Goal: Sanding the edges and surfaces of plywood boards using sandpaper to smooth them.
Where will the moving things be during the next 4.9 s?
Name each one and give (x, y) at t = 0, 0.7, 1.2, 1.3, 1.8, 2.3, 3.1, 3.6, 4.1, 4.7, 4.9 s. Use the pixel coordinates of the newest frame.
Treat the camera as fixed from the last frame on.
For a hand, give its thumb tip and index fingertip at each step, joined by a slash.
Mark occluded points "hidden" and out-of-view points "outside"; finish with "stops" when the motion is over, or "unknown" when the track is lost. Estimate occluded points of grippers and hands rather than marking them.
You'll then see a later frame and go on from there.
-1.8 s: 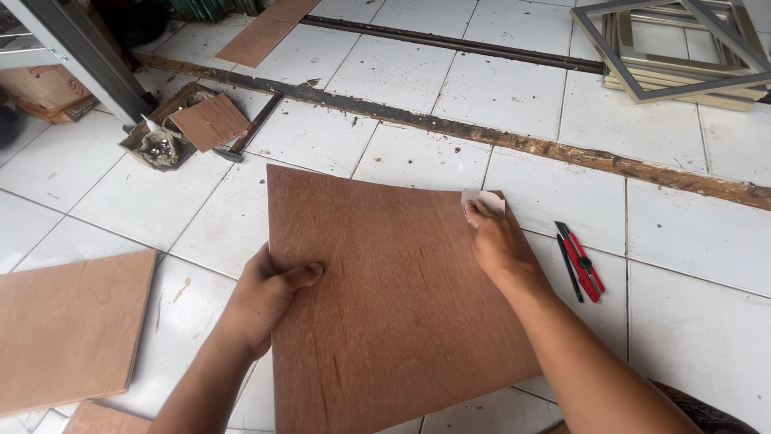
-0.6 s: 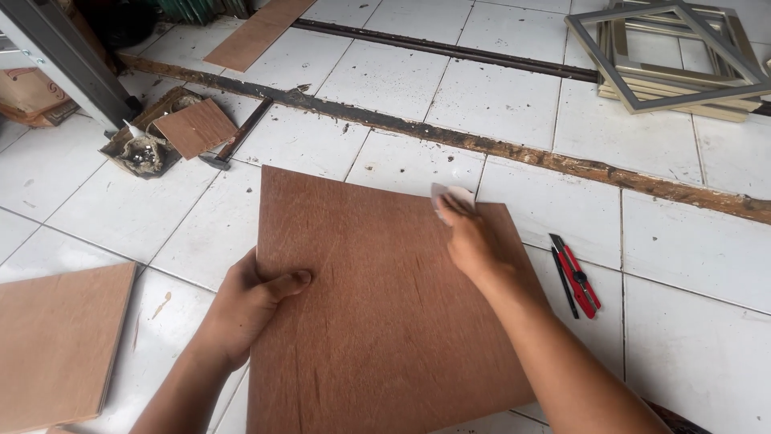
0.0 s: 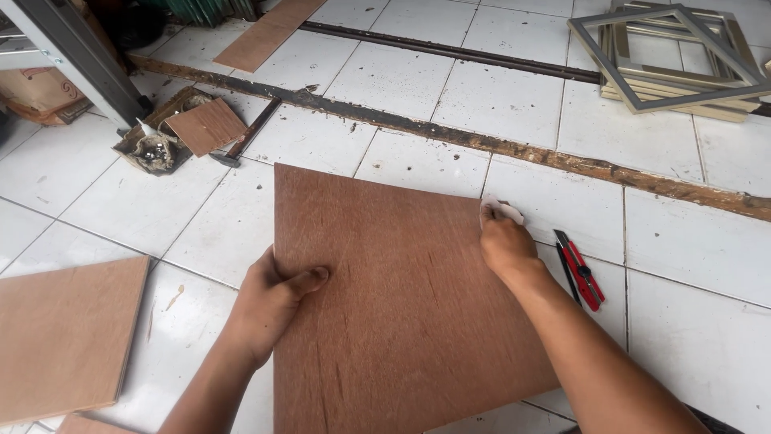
reddish-brown plywood board: (393, 295) (402, 299) (409, 293) (409, 289) (415, 295) (419, 297) (395, 291) (385, 285) (374, 285) (369, 293) (353, 298)
small piece of sandpaper: (501, 211) (440, 205) (465, 195) (508, 199) (510, 202) (475, 202) (498, 202) (482, 198) (426, 219) (353, 302) (510, 279)
left hand: (321, 272)/(310, 255) (325, 277)/(316, 258) (329, 276)/(317, 258) (331, 275)/(318, 259) (340, 282)/(329, 258) (340, 283)/(334, 261) (304, 274)/(298, 259) (297, 269)/(287, 253) (277, 273)/(262, 250) (277, 286)/(258, 256) (263, 288)/(244, 260)
right hand: (494, 227)/(487, 202) (457, 231)/(425, 204) (482, 217)/(462, 192) (510, 225)/(497, 195) (510, 222)/(495, 198) (482, 221)/(461, 199) (497, 223)/(492, 200) (480, 225)/(475, 198) (436, 259)/(415, 219) (399, 340)/(339, 319) (499, 312)/(476, 278)

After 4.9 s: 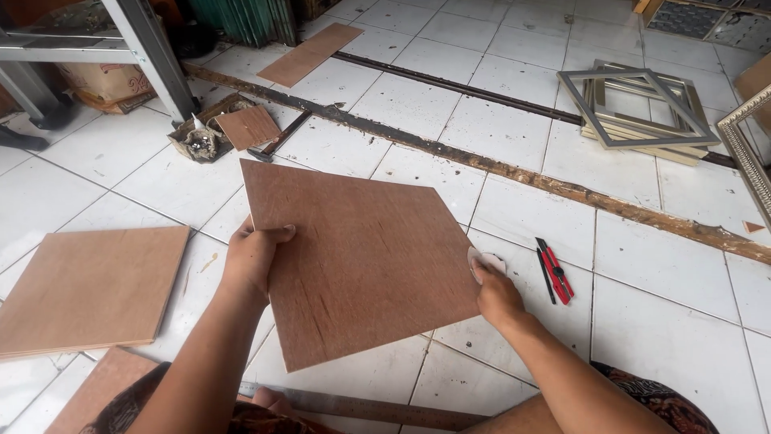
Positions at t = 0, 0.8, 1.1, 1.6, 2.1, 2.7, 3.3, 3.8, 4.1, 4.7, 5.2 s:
reddish-brown plywood board: (359, 256) (359, 256) (367, 256) (374, 258) (392, 272) (398, 271) (395, 274) (396, 275) (399, 278) (403, 267) (400, 265)
small piece of sandpaper: (485, 262) (445, 234) (383, 250) (421, 241) (465, 242) (482, 234) (472, 236) (486, 238) (451, 233) (479, 222) (474, 226)
left hand: (294, 236)/(276, 222) (296, 231)/(280, 213) (296, 227)/(287, 206) (315, 232)/(301, 207) (336, 243)/(319, 222) (343, 240)/(322, 226) (341, 241)/(323, 229) (342, 244)/(325, 231) (342, 244)/(326, 232) (338, 232)/(324, 223) (338, 233)/(326, 223)
right hand: (476, 288)/(458, 262) (458, 258)/(441, 234) (405, 292)/(370, 259) (420, 269)/(407, 241) (454, 239)/(450, 250) (473, 256)/(471, 235) (470, 259)/(464, 236) (479, 257)/(477, 236) (470, 249)/(462, 230) (478, 232)/(478, 229) (475, 236)/(474, 236)

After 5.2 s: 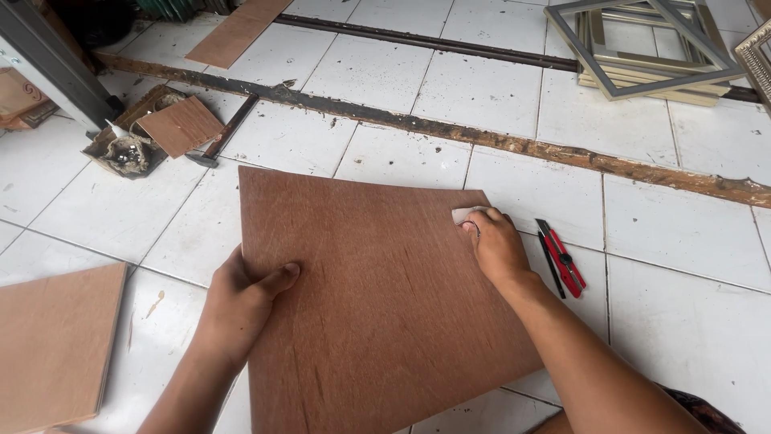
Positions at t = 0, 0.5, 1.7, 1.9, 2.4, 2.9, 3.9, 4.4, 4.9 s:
reddish-brown plywood board: (378, 295) (379, 299) (372, 295) (389, 297) (402, 300) (414, 303) (362, 297) (352, 319) (314, 315)
small piece of sandpaper: (467, 216) (464, 217) (479, 211) (364, 219) (353, 220) (366, 219) (508, 291) (523, 314) (463, 300)
left hand: (290, 268)/(277, 250) (306, 273)/(291, 252) (284, 267)/(272, 243) (297, 267)/(287, 247) (310, 271)/(304, 248) (320, 277)/(312, 256) (258, 292)/(241, 265) (233, 314)/(238, 283) (178, 329)/(170, 269)
right hand: (470, 228)/(468, 227) (466, 227)/(467, 227) (481, 226)/(486, 212) (361, 259)/(330, 233) (341, 262)/(316, 236) (354, 255)/(338, 221) (512, 302)/(508, 282) (532, 327)/(521, 306) (470, 321)/(462, 292)

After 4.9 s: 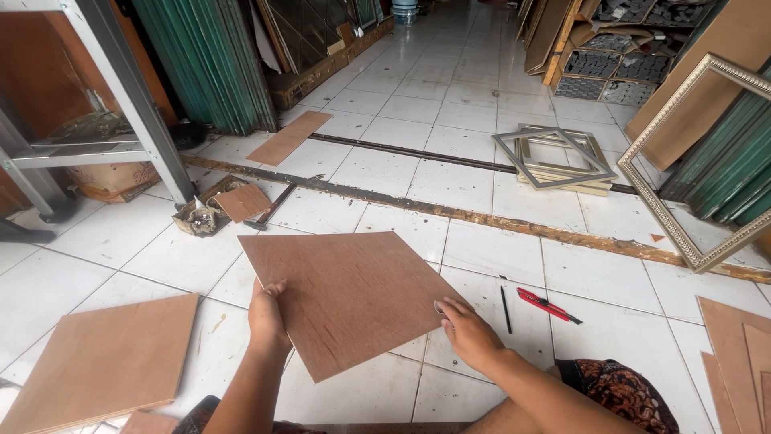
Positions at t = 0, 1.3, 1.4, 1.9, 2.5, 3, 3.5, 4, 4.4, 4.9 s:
reddish-brown plywood board: (349, 295) (321, 281) (319, 279) (326, 282) (326, 280) (321, 284) (326, 286) (331, 284) stops
small piece of sandpaper: (441, 309) (361, 302) (407, 277) (419, 282) (392, 308) (360, 324) (390, 318) (420, 300) (401, 310) (453, 302)
left hand: (281, 289)/(268, 268) (260, 280)/(237, 262) (261, 281)/(238, 262) (264, 286)/(240, 265) (267, 277)/(255, 261) (266, 281)/(243, 254) (265, 285)/(245, 258) (268, 286)/(249, 261) stops
right hand: (446, 322)/(440, 305) (363, 343)/(334, 310) (365, 341)/(335, 308) (372, 337)/(347, 305) (400, 334)/(382, 302) (376, 357)/(349, 320) (401, 343)/(378, 316) (412, 326)/(396, 299) (406, 331)/(388, 301) (456, 316)/(458, 300)

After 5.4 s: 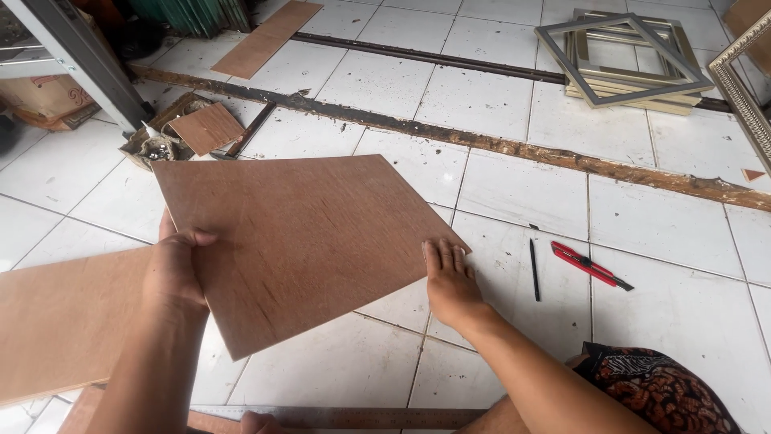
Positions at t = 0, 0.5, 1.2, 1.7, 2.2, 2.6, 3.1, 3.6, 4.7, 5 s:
reddish-brown plywood board: (307, 241) (303, 235) (297, 239) (322, 242) (344, 255) (349, 267) (356, 275) (357, 284) (369, 271) (370, 265)
small piece of sandpaper: (443, 251) (445, 247) (392, 268) (406, 253) (419, 227) (386, 238) (375, 245) (401, 257) (378, 231) (461, 203)
left hand: (211, 239)/(172, 201) (209, 237)/(168, 199) (205, 242)/(170, 197) (223, 243)/(196, 197) (249, 246)/(232, 197) (249, 249)/(236, 198) (254, 242)/(249, 214) (250, 251)/(232, 213) (277, 241)/(267, 206) (294, 237)/(276, 210)
right hand: (443, 292)/(431, 244) (442, 276)/(439, 240) (409, 299)/(384, 256) (400, 258)/(373, 222) (425, 242)/(425, 219) (403, 261)/(374, 231) (373, 276)/(340, 246) (407, 288)/(381, 256) (377, 259)/(345, 236) (463, 219)/(457, 196)

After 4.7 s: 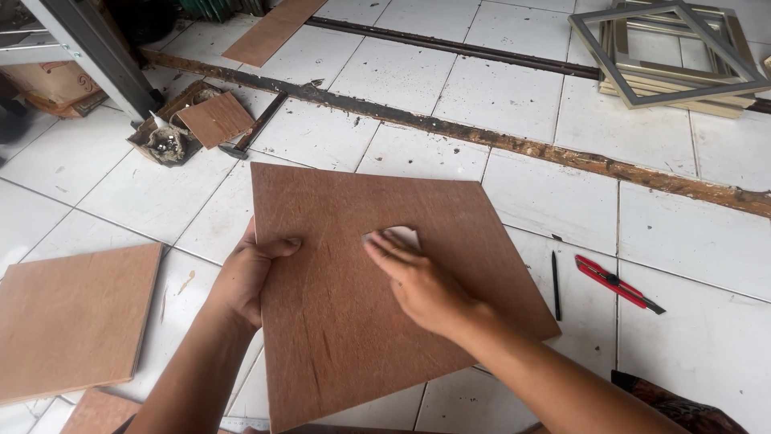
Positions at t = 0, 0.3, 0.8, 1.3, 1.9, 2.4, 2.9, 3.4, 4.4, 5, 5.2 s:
reddish-brown plywood board: (388, 283) (389, 277) (399, 273) (411, 282) (417, 278) (413, 275) (415, 273) (426, 261) (423, 258) (420, 272) (358, 258)
small piece of sandpaper: (398, 239) (486, 208) (502, 199) (510, 197) (495, 193) (495, 197) (475, 191) (484, 168) (465, 166) (397, 200) (428, 208)
left hand: (292, 249)/(282, 209) (310, 246)/(292, 213) (340, 249)/(309, 223) (342, 255)/(313, 228) (349, 247)/(329, 222) (345, 244)/(322, 225) (348, 245)/(326, 222) (351, 248)/(331, 221) (348, 242)/(332, 216) (328, 230)/(320, 200) (263, 232)/(248, 208)
right hand: (396, 269)/(362, 242) (487, 226)/(482, 200) (502, 217)/(495, 193) (509, 215)/(503, 186) (486, 205)/(477, 183) (488, 211)/(477, 184) (466, 209)/(458, 177) (475, 188)/(458, 159) (448, 183)/(456, 157) (371, 234)/(363, 200) (403, 222)/(398, 198)

